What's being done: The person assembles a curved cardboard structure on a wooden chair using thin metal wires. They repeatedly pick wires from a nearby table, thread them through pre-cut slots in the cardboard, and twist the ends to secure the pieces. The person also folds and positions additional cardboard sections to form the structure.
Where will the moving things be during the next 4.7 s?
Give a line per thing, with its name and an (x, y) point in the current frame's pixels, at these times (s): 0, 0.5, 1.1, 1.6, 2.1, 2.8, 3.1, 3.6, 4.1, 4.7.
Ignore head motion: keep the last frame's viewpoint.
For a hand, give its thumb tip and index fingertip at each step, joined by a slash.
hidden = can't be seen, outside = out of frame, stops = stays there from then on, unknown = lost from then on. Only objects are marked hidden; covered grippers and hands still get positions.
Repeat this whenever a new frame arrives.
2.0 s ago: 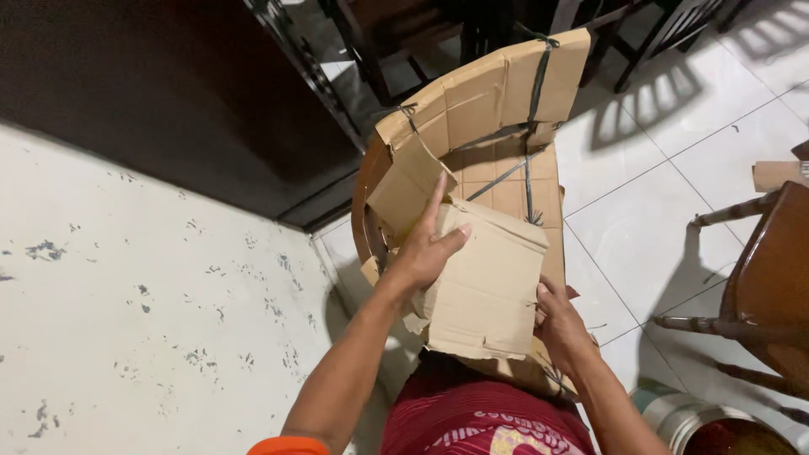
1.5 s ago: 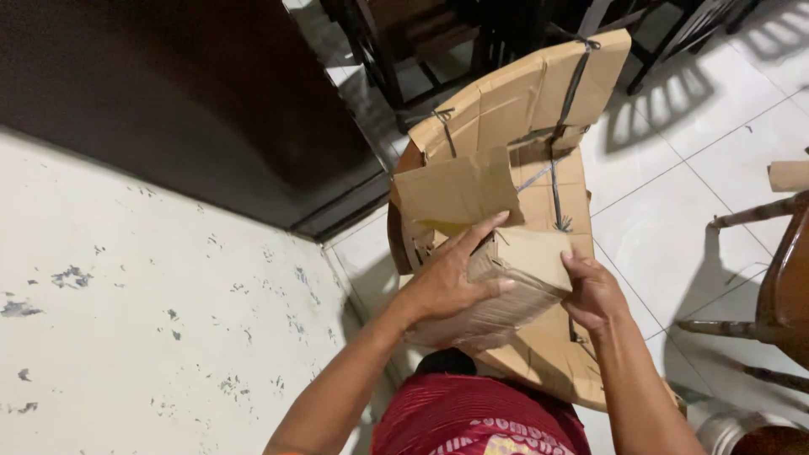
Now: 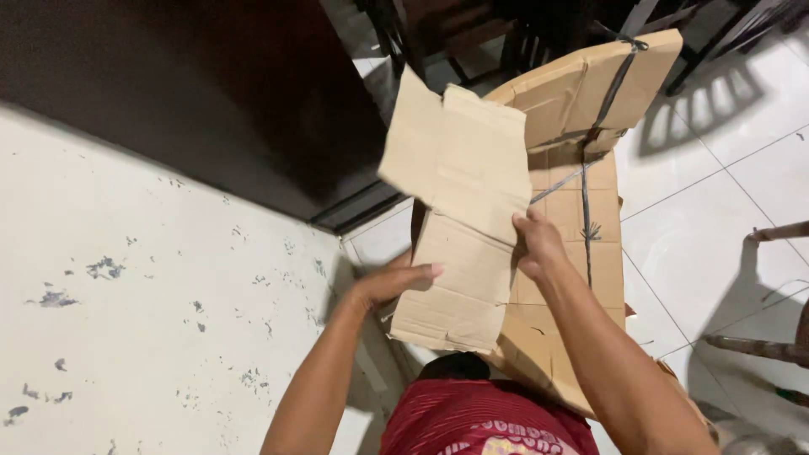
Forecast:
folded light cardboard sheet: (461, 215) (468, 198) (458, 170) (460, 175) (460, 174) (459, 174) (467, 173) (463, 162) (440, 165) (426, 178)
left hand: (440, 260)/(431, 234) (441, 250)/(390, 234) (433, 245)/(411, 243) (423, 235)/(410, 247) (430, 245)/(406, 240) (430, 243)/(408, 248) (436, 249)/(401, 239) (431, 248)/(401, 244) (430, 249)/(399, 248) (435, 226)/(392, 211)
right hand: (511, 208)/(515, 197) (502, 262)/(525, 252) (554, 316)/(571, 302) (579, 331)/(584, 317) (638, 352)/(630, 336) (629, 321)/(621, 308) (657, 304)/(640, 295) (556, 170)/(551, 133) (478, 134)/(440, 121) (445, 166)/(411, 162)

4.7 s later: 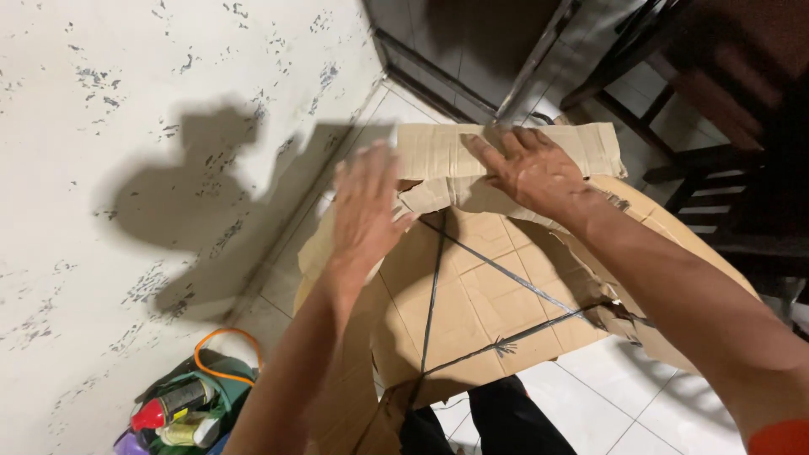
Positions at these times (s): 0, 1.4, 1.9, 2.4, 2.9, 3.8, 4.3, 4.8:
folded light cardboard sheet: (461, 171) (438, 180) (438, 176) (495, 239) (539, 259) (371, 412) outside outside
left hand: (407, 213)/(393, 152) (368, 240)/(334, 215) (370, 238)/(336, 200) (346, 273)/(307, 169) (299, 252)/(350, 218) outside/(264, 390) outside/(183, 379) outside
right hand: (491, 185)/(473, 139) (491, 190)/(506, 152) (503, 180)/(510, 150) (599, 206)/(580, 185) (658, 318)/(645, 309) outside/(654, 341) outside/(434, 387) outside

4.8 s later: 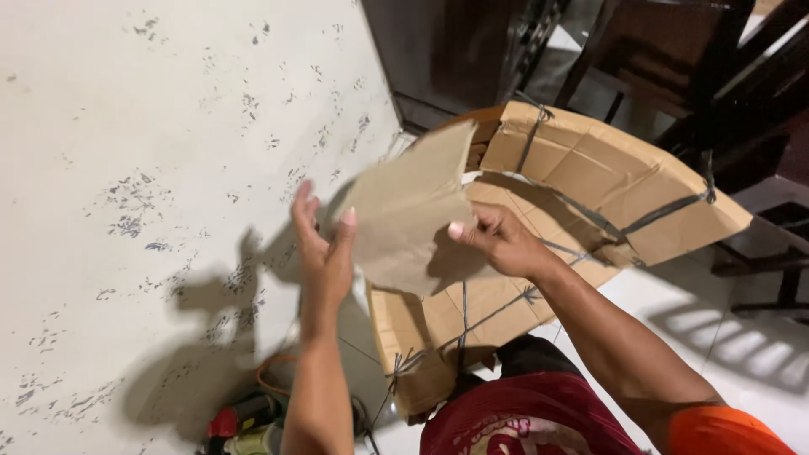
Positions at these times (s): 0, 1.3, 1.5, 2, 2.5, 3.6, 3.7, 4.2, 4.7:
folded light cardboard sheet: (411, 217) (461, 326) (451, 269) (465, 214) (482, 217) (459, 164) (457, 167) (463, 150) (456, 147)
left hand: (353, 210)/(309, 188) (402, 300)/(387, 296) (368, 275)/(364, 283) (381, 263)/(382, 278) (393, 251)/(415, 244) (344, 195)/(342, 230) (336, 192)/(338, 213) (393, 183)/(360, 154) (404, 193)/(385, 164)
right hand: (447, 228)/(437, 221) (517, 269)/(511, 240) (555, 246)/(551, 226) (497, 233)/(495, 212) (511, 234)/(512, 215) (487, 201)/(488, 193) (485, 204)/(485, 198) (482, 196)/(486, 203) (492, 162)/(485, 131)

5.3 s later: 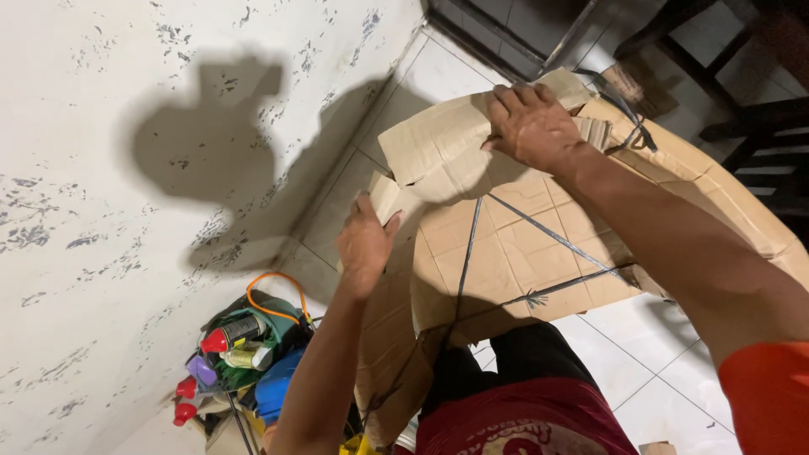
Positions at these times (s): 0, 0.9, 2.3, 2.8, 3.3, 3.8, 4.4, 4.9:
folded light cardboard sheet: (455, 149) (453, 146) (448, 152) (445, 154) (442, 148) (454, 149) (448, 192) (448, 192)
left hand: (400, 213)/(367, 197) (423, 181)/(404, 153) (393, 222)/(366, 215) (403, 212)/(371, 211) (400, 211)/(365, 204) (412, 228)/(365, 179) (496, 386)/(487, 377) unknown
right hand: (488, 146)/(490, 100) (488, 147)/(489, 109) (504, 146)/(534, 106) (510, 143)/(532, 103) (509, 146)/(520, 109) (508, 166)/(501, 99) (589, 376)/(593, 366) (556, 417)/(552, 417)

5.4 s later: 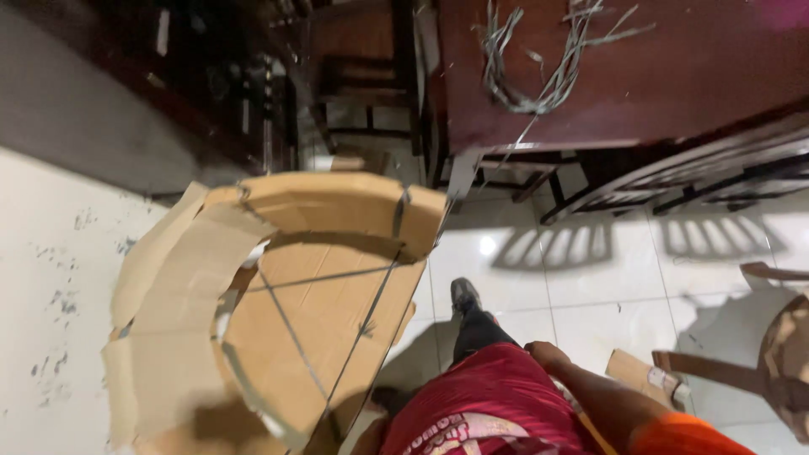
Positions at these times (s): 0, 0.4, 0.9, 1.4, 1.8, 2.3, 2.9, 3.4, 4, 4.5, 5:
thin gray tie strand: hidden hidden hidden outside (479, 199) (450, 255) (303, 435) outside outside outside outside
left hand: (397, 431)/(401, 426) (437, 357)/(436, 339) (433, 349)/(432, 333) (438, 296)/(429, 297) (462, 233)/(472, 240) (441, 258)/(457, 255) (300, 411)/(322, 415) outside outside outside outside
right hand: (523, 357)/(523, 356) (531, 181)/(527, 190) (528, 109)/(529, 105) (594, 1)/(589, 8) outside (472, 240)/(465, 239) outside outside outside outside outside

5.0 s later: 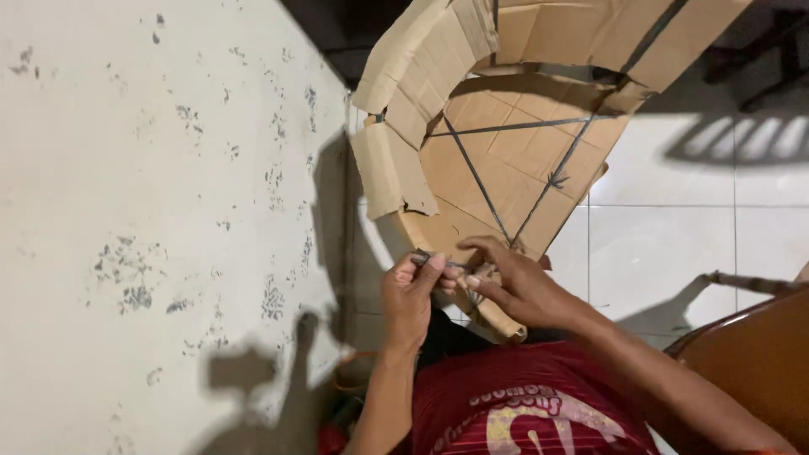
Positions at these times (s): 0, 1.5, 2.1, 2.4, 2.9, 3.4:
thin gray tie strand: (458, 267) (450, 307) (466, 295) (440, 283) (437, 285) (462, 295)
left hand: (440, 254)/(444, 261) (420, 226)/(409, 245) (423, 267)/(412, 279) (389, 228)/(384, 261) (401, 263)/(402, 284) (413, 282)/(416, 290)
right hand: (472, 280)/(460, 238) (463, 328)/(456, 329) (529, 297)/(496, 312) (483, 296)/(473, 324) (465, 291)/(462, 296) (505, 282)/(490, 314)

